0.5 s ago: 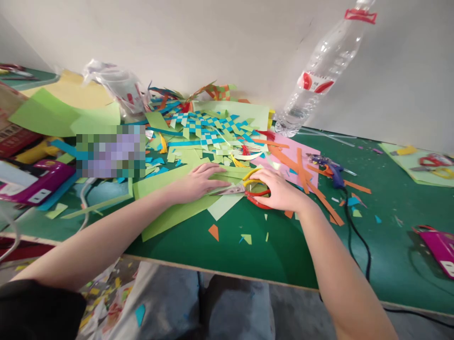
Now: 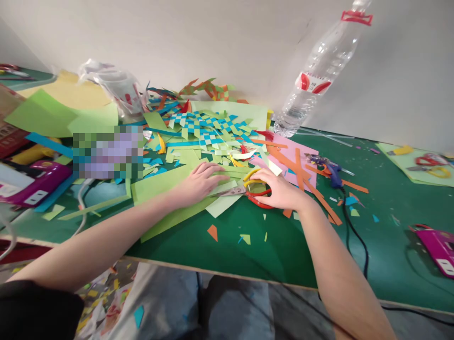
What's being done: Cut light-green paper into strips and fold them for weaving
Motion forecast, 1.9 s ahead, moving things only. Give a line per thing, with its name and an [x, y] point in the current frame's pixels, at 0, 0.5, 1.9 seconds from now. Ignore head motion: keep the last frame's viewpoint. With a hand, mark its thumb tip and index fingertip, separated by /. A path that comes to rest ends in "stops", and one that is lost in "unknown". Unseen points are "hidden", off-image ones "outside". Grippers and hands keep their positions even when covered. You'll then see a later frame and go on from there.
left hand: [217, 183]/[228, 180] [209, 193]/[223, 189] [210, 185]/[228, 186]

